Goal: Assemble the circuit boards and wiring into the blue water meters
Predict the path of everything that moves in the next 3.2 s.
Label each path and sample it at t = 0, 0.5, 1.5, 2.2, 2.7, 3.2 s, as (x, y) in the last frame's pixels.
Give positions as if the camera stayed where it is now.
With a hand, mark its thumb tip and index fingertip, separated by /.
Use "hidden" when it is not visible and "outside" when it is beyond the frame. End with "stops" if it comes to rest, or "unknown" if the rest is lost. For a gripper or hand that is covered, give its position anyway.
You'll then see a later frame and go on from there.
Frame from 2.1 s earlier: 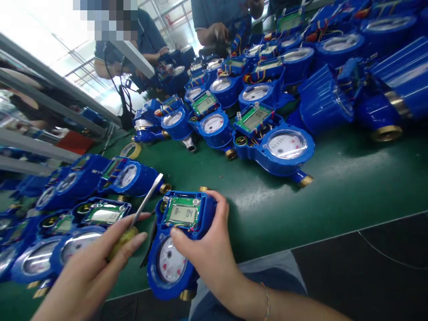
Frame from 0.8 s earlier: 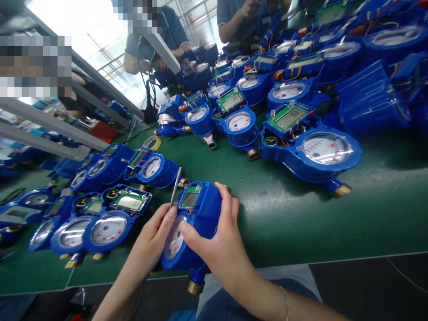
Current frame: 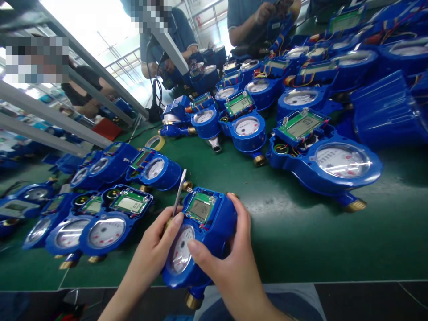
blue water meter with LCD circuit board: (197, 235) (199, 230) (215, 258) (203, 229) (204, 229) (199, 225)
yellow and black flathead screwdriver: (173, 218) (179, 209) (184, 220) outside outside outside
left hand: (183, 214)/(186, 208) (189, 206)/(193, 200) (203, 218)/(205, 203) (103, 311)/(159, 287) unknown
right hand: (196, 239)/(229, 197) (190, 243)/(235, 204) (238, 295)/(215, 206) (214, 258)/(213, 209) (209, 257)/(205, 211) (207, 251)/(207, 197)

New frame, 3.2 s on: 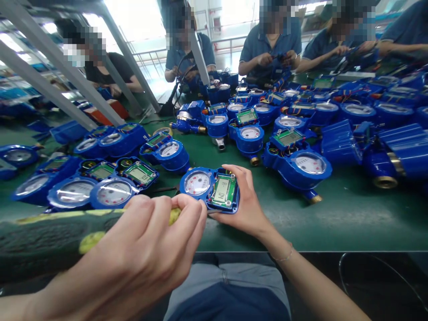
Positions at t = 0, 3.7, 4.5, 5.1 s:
blue water meter with LCD circuit board: (211, 189) (203, 190) stops
yellow and black flathead screwdriver: (107, 234) hidden (98, 233) (121, 199)
right hand: (212, 211)/(222, 168) (206, 212)/(212, 174) (203, 210)/(212, 166) (205, 209)/(211, 168)

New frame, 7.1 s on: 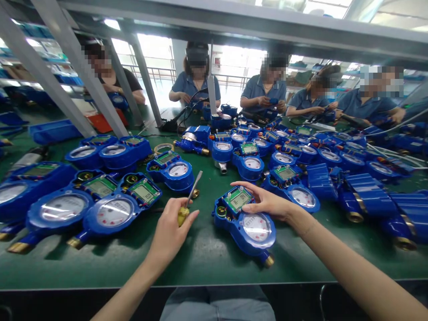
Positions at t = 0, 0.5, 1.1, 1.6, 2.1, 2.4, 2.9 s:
yellow and black flathead screwdriver: (183, 213) (179, 214) (163, 246) (176, 224) (172, 219) (173, 220) (161, 216)
left hand: (196, 210)/(192, 205) (188, 215)/(183, 198) (164, 251)/(178, 226) (183, 228)/(192, 213) (179, 223)/(189, 208) (177, 229)/(191, 211) (164, 219)/(176, 206)
right hand: (243, 209)/(232, 184) (233, 239)/(228, 187) (234, 241)/(225, 191) (239, 232)/(223, 193) (232, 225)/(223, 195) (232, 225)/(223, 196) (233, 218)/(229, 189)

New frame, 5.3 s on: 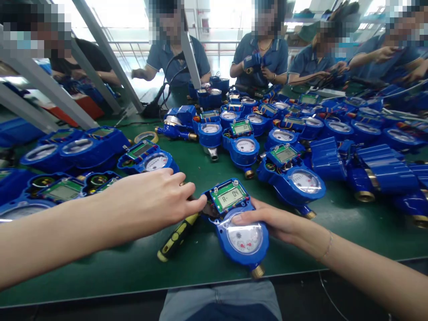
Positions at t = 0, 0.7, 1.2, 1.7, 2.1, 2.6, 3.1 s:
dark-handled cutting pliers: (199, 206) (197, 206) (197, 205) (197, 200) (197, 197) (194, 199) (194, 198)

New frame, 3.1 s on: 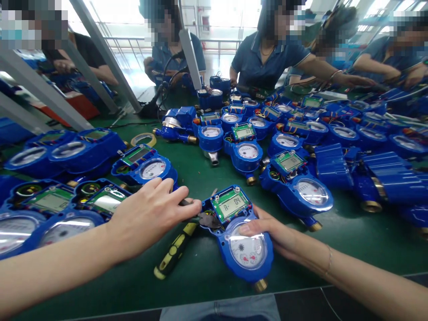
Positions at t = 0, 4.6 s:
dark-handled cutting pliers: (194, 211) (159, 224)
left hand: (176, 202)/(195, 204) (166, 223)/(164, 219)

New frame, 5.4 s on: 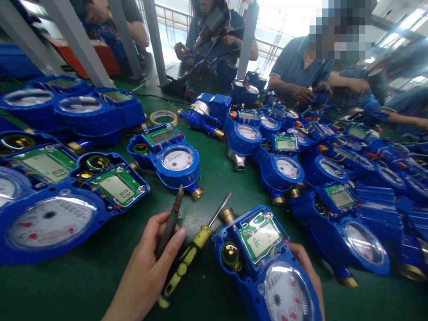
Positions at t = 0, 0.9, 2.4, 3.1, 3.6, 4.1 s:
blue water meter with LCD circuit board: (269, 267) (265, 269) (257, 272) stops
dark-handled cutting pliers: (170, 226) (172, 226) (176, 227) (178, 229) (178, 229) hidden
left hand: (182, 230)/(176, 218) (187, 230)/(178, 217) (192, 233)/(176, 218) stops
right hand: (276, 258)/(279, 252) (274, 263)/(276, 255) (276, 258)/(278, 261) stops

